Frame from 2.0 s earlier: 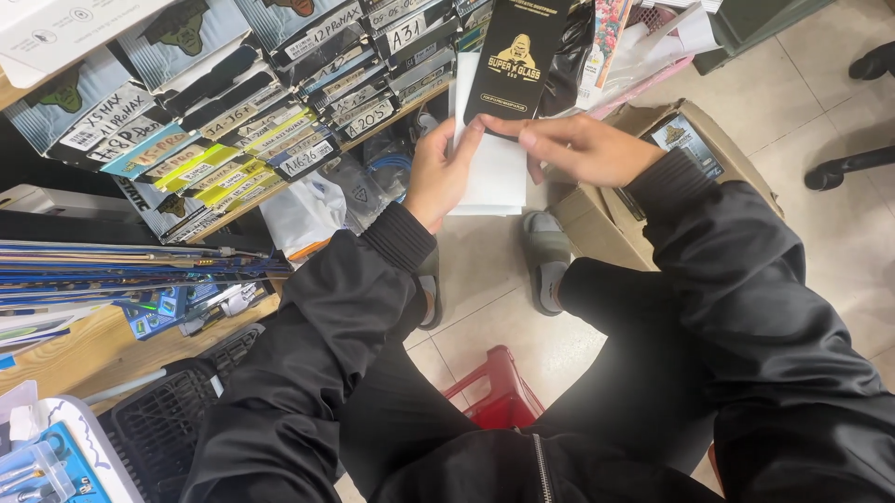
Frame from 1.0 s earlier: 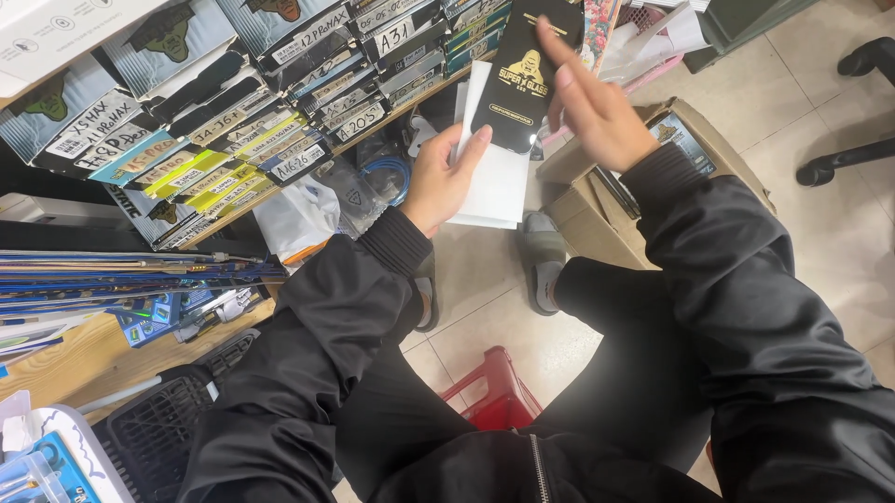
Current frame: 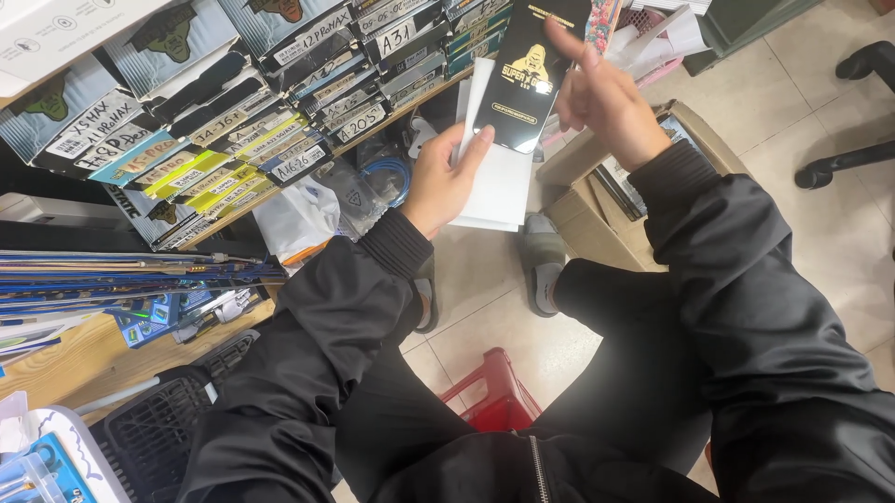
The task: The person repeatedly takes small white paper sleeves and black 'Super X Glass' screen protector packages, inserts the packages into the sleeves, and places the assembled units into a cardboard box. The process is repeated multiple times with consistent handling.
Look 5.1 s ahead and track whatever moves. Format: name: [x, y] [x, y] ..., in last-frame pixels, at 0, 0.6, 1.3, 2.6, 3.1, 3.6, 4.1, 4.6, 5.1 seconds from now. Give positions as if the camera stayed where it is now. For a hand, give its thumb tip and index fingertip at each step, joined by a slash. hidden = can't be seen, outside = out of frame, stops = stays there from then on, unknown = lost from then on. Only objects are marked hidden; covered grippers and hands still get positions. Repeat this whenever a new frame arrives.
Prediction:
black Super X Glass screen protector: [529, 70] [532, 77] [537, 76] [531, 73] [542, 82] [522, 63] [528, 67] [534, 72] [522, 59]
left hand: [487, 130]/[490, 154] [489, 134]/[479, 165] [492, 134]/[476, 166] [492, 127]/[494, 147] [495, 137]/[478, 170] [482, 125]/[488, 143] [487, 129]/[485, 155] [489, 131]/[489, 154] [482, 125]/[489, 144]
right hand: [585, 51]/[549, 24] [547, 90]/[528, 40] [562, 75]/[534, 94] [517, 142]/[483, 130] [593, 42]/outside [531, 124]/[501, 82] [555, 88]/[514, 91] [559, 83]/[556, 16] [533, 118]/[571, 172]

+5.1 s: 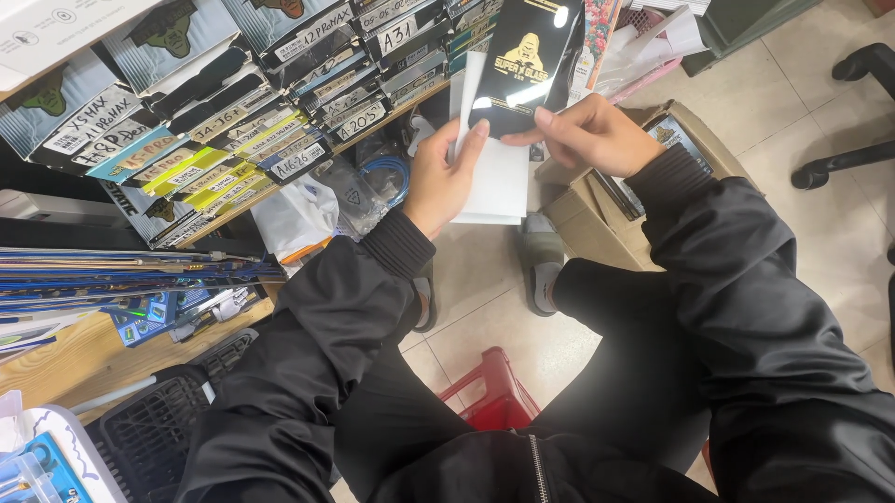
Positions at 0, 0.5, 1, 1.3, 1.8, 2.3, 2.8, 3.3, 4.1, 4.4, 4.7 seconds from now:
black Super X Glass screen protector: [523, 59] [540, 76] [529, 65] [531, 67] [539, 76] [517, 58] [520, 54] [542, 78] [527, 68] [536, 75] [543, 78]
left hand: [483, 124]/[489, 144] [493, 136]/[489, 163] [485, 128]/[490, 147] [488, 131]/[483, 159] [494, 133]/[488, 163] [478, 122]/[491, 128] [481, 124]/[491, 138] [498, 137]/[491, 168] [487, 132]/[493, 144] [493, 130]/[496, 148] [496, 137]/[486, 169]
right hand: [534, 117]/[571, 171] [582, 58]/[570, 104] [532, 128]/[526, 134] [555, 86]/[596, 149] [597, 49]/outside [536, 115]/[595, 150] [536, 109]/[585, 158] [608, 41]/[582, 3] [523, 135]/[491, 93] [526, 140]/[491, 129] [557, 94]/[511, 89]

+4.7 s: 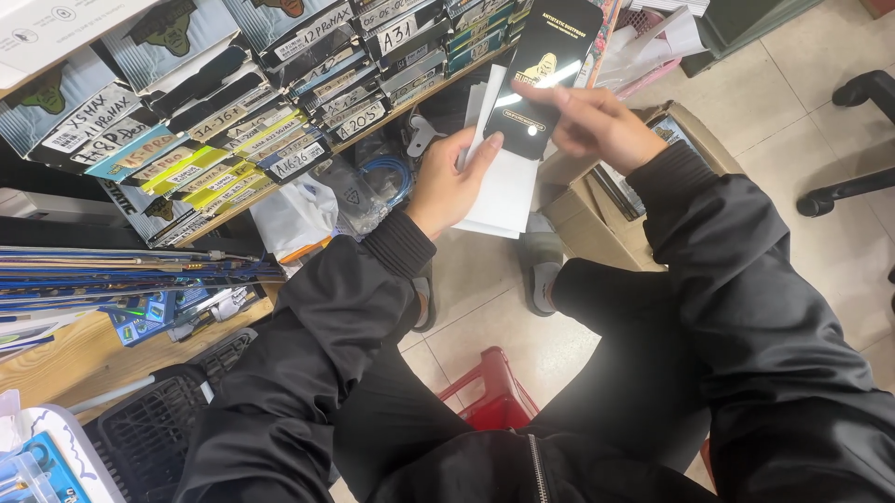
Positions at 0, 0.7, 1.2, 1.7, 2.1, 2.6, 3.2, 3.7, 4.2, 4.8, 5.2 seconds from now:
black Super X Glass screen protector: [543, 77] [540, 79] [527, 66] [536, 54] [559, 88] [533, 142] [553, 159] [554, 160] [558, 162] [562, 173] [547, 187]
white paper sleeve: [503, 175] [503, 175] [499, 166] [506, 159] [523, 188] [505, 228] [508, 243] [509, 245] [510, 245] [510, 250] [507, 261]
stack of white paper sleeves: [488, 229] [488, 228] [486, 221] [493, 217] [499, 235] [478, 181] [486, 186] [488, 188] [492, 187] [494, 190] [494, 182]
left hand: [496, 136]/[485, 168] [496, 137]/[492, 163] [486, 127]/[489, 152] [494, 123]/[499, 145] [515, 148]/[510, 170] [497, 199]/[491, 223] [506, 214]/[505, 223] [509, 217]/[510, 222] [516, 216]/[515, 228] [513, 223]/[519, 232] [505, 216]/[501, 240]
right hand: [557, 93]/[511, 88] [589, 54]/[572, 9] [542, 124]/[508, 114] [542, 128]/[543, 148] [597, 59]/[607, 92] [555, 122]/[542, 81] [571, 148]/[533, 166] [552, 160]/[548, 138] [551, 158]/[544, 143] [563, 170]/[550, 150] [552, 184]/[540, 174]

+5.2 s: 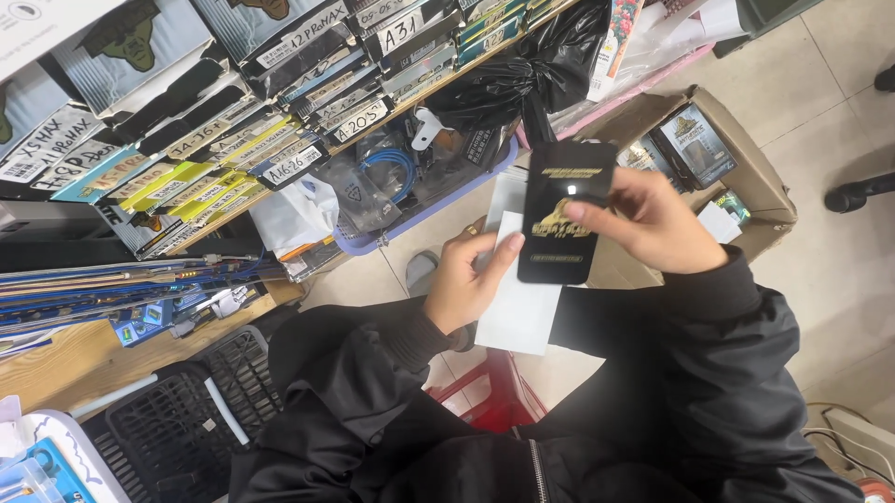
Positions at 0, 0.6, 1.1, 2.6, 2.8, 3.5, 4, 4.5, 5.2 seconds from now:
black Super X Glass screen protector: [566, 212] [609, 152] [606, 150] [553, 211] [549, 201] hidden hidden hidden hidden
white paper sleeve: [519, 291] [524, 283] [524, 282] [524, 284] [523, 282] [521, 280] [536, 247] [707, 199] [687, 272]
stack of white paper sleeves: [506, 203] [503, 202] [501, 201] [504, 201] [500, 201] [518, 199] [498, 204] [516, 239] [546, 237]
left hand: [518, 243]/[513, 265] [521, 249]/[526, 246] [525, 244]/[528, 245] [533, 241]/[507, 279] [529, 241]/[516, 272] [525, 240]/[523, 262] [531, 248]/[527, 253] [520, 239]/[531, 242] [551, 235]/[559, 242]
right hand: [572, 210]/[559, 196] [619, 154]/[619, 142] [610, 149]/[619, 132] [584, 173]/[576, 142] [574, 185]/[562, 159] [549, 244]/[532, 226] [558, 221]/[551, 191] [709, 207]/[715, 194] [692, 270]/[705, 270]

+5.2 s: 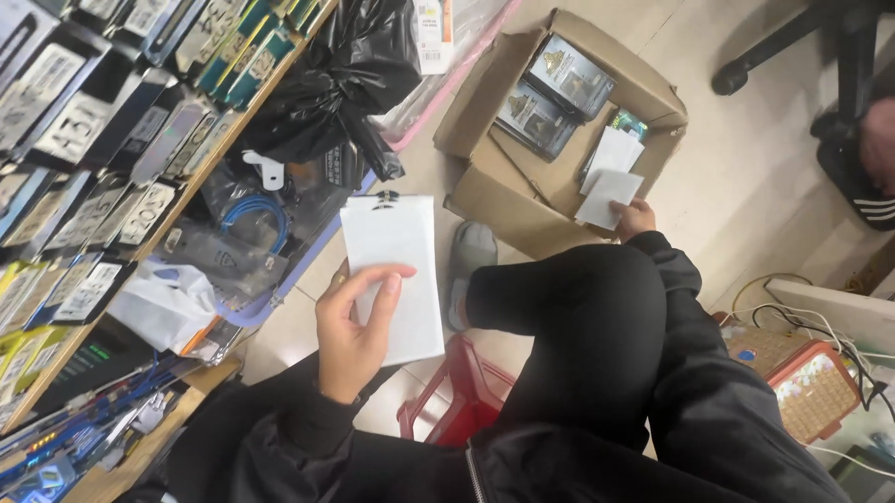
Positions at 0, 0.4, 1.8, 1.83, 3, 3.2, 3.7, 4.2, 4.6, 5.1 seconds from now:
white paper sleeve: [608, 198] [619, 170] [527, 280] stops
stack of white paper sleeves: [393, 277] [404, 269] [289, 265] [291, 262] [374, 338] [316, 261] [373, 368] [369, 364] [366, 350] [373, 357]
white paper sleeve: hidden hidden [348, 273] [349, 274] [366, 262] [360, 274] [377, 327] [360, 316] [354, 305] [364, 309]
black Super X Glass screen protector: hidden hidden hidden hidden [426, 120] [419, 148] [360, 217] [330, 196] [306, 186] [331, 182]
left hand: [396, 274]/[412, 274] [403, 267]/[421, 268] [356, 310]/[321, 272] [359, 310]/[340, 284] [354, 301]/[358, 269] [335, 291]/[353, 269] [350, 300]/[361, 308] [320, 285]/[348, 286] [303, 278]/[333, 269] [322, 280]/[348, 274]
right hand: [610, 198]/[623, 192] [623, 185]/[642, 171] [353, 203]/[352, 184] [352, 205]/[351, 189] [475, 76]/[464, 75] [470, 85]/[444, 63] [391, 161]/[380, 109] [361, 245]/[296, 193] [354, 304]/[312, 293] [395, 203]/[336, 260]

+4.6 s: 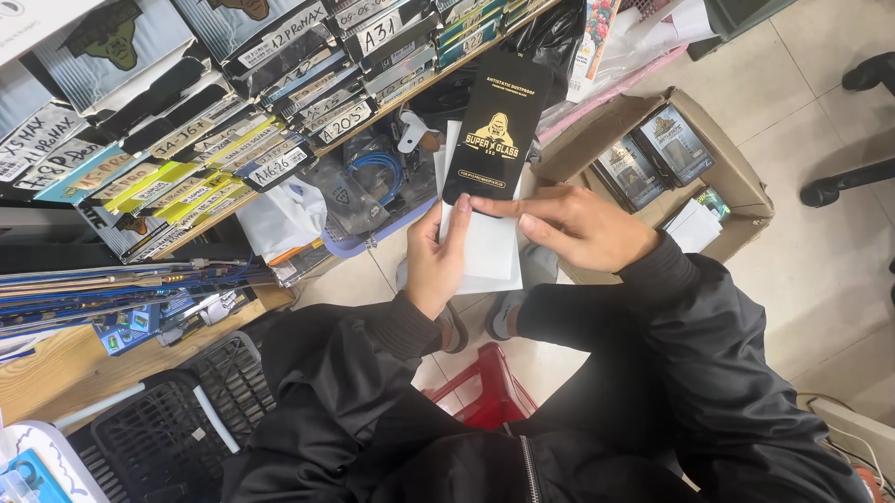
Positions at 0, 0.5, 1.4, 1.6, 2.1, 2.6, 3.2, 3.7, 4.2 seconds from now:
stack of white paper sleeves: [484, 284] [487, 292] [489, 296] [486, 291] [489, 298] [490, 302] [488, 295] [490, 301] [491, 303]
white paper sleeve: [488, 243] [494, 250] [498, 255] [493, 249] [502, 258] [505, 261] [498, 254] [505, 260] [508, 263]
black Super X Glass screen protector: [495, 136] [514, 139] [522, 148] [510, 141] [529, 147] [536, 158] [519, 146] [533, 154] [540, 160]
left hand: [464, 205]/[478, 212] [477, 211]/[487, 220] [484, 218]/[492, 229] [478, 208]/[489, 218] [485, 221]/[493, 228] [495, 224]/[480, 255] [482, 218]/[490, 223] [493, 228]/[498, 235] [498, 230]/[493, 249]
right hand: [526, 222]/[480, 212] [603, 147]/[509, 192] [560, 173]/[519, 130] [533, 208]/[490, 184] [579, 156]/[513, 188] [589, 137]/[567, 83] [523, 218]/[479, 206] [595, 142]/[520, 138] [575, 146]/[539, 103]

